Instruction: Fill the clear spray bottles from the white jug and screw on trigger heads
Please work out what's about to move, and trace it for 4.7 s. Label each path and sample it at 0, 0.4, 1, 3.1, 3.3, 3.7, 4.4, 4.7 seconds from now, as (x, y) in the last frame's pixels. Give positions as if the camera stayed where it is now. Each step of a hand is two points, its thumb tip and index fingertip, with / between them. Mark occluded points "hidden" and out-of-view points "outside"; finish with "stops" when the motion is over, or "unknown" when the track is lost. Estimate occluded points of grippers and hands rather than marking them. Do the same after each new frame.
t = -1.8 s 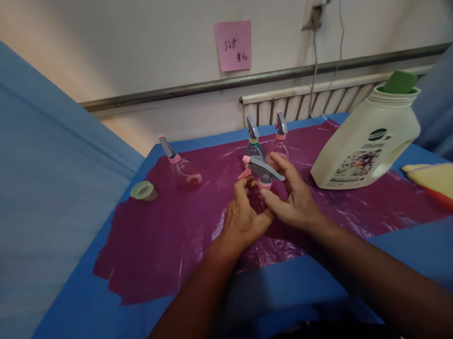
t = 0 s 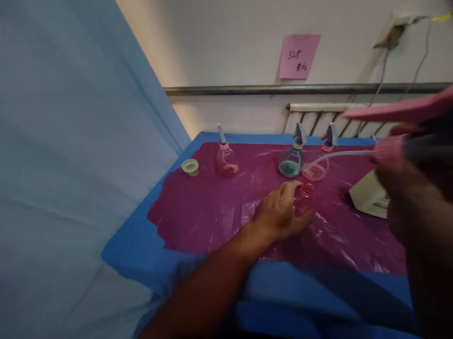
clear pink spray bottle: (303, 202) (302, 200) (301, 197) (299, 194) (301, 196) (303, 196) stops
grey and pink trigger head: hidden (191, 238) (198, 231) (204, 223) stops
white jug with green spout: (372, 195) (372, 195) (372, 195) (416, 200) (414, 198) (429, 190) (438, 182) (440, 181)

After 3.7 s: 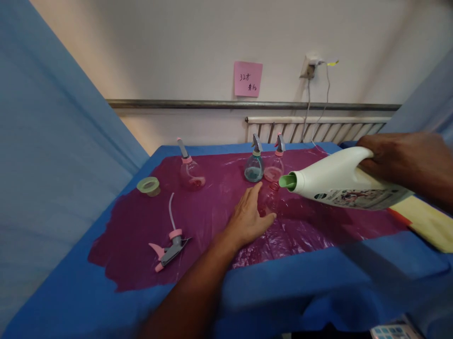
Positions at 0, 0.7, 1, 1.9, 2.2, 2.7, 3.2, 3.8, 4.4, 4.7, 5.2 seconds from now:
white jug with green spout: (347, 180) (349, 174) (350, 173) stops
right hand: (363, 160)/(368, 158) (366, 155)/(374, 151) (368, 154)/(372, 149) (370, 144)/(372, 146) (368, 144)/(371, 145) (371, 144)/(373, 146) stops

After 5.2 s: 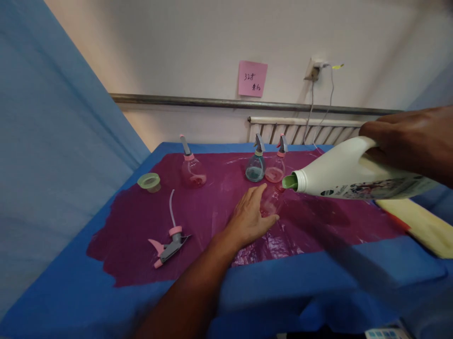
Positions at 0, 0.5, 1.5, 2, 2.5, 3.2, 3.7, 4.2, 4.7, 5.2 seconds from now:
grey and pink trigger head: (170, 247) (170, 247) (170, 247) (170, 247) (170, 247) (170, 247) (170, 247) (159, 260) (160, 249) (276, 123)
white jug with green spout: (352, 171) (353, 171) (353, 171) (353, 173) (343, 183) (350, 172) stops
right hand: (375, 146)/(378, 149) (376, 148)/(379, 147) (374, 148)/(381, 148) (372, 151)/(377, 149) (359, 165)/(359, 164) (358, 175)/(360, 174) unknown

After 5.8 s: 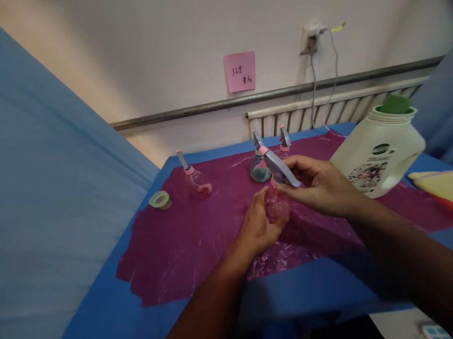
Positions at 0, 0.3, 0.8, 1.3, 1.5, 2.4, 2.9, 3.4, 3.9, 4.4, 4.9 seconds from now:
grey and pink trigger head: (277, 167) (273, 177) (276, 177) (277, 177) stops
right hand: (274, 188)/(272, 173) (274, 191)/(270, 178) (278, 192)/(273, 181) (273, 196)/(274, 184) (271, 198)/(278, 184) (272, 197)/(278, 170) (278, 194)/(279, 166) (283, 191)/(280, 165) (282, 192)/(279, 166) (282, 193)/(280, 164) (278, 196)/(278, 168)

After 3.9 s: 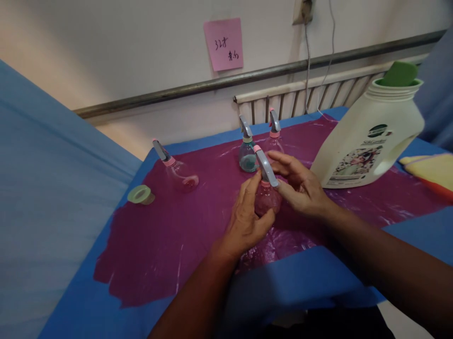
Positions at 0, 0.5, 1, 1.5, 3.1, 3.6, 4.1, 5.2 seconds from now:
clear pink spray bottle: (268, 201) (268, 201) (267, 201) (267, 200) (227, 166) (220, 166) stops
grey and pink trigger head: (265, 167) (266, 167) (266, 166) (267, 166) (222, 138) (214, 138) stops
clear pink spray bottle: (183, 177) (183, 177) (183, 177) (183, 177) (183, 177) (183, 177) hidden (259, 194)
grey and pink trigger head: (162, 152) (162, 152) (162, 152) (162, 152) (162, 152) (162, 152) hidden (260, 162)
left hand: (272, 210)/(261, 171) (272, 210)/(261, 171) (272, 210)/(261, 171) (270, 209)/(261, 170) (186, 179)/(205, 183) (193, 178)/(209, 185) (175, 182)/(199, 194) (266, 203)/(254, 174)
right hand: (269, 185)/(266, 155) (268, 185)/(266, 154) (265, 188)/(264, 158) (263, 189)/(268, 165) (221, 153)/(219, 144) (211, 155)/(197, 133) unknown

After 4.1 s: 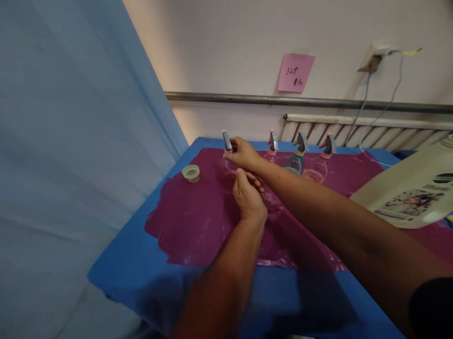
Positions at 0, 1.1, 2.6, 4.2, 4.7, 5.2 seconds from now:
clear pink spray bottle: hidden (302, 197) (299, 200) (306, 202) (311, 203) (310, 202)
grey and pink trigger head: hidden (322, 167) (314, 174) (323, 174) (270, 203) (207, 238)
left hand: (239, 163)/(252, 180) (310, 207)/(306, 177) (311, 206)/(309, 184) (315, 209)/(313, 186) (322, 211)/(313, 186) (321, 217)/(313, 184)

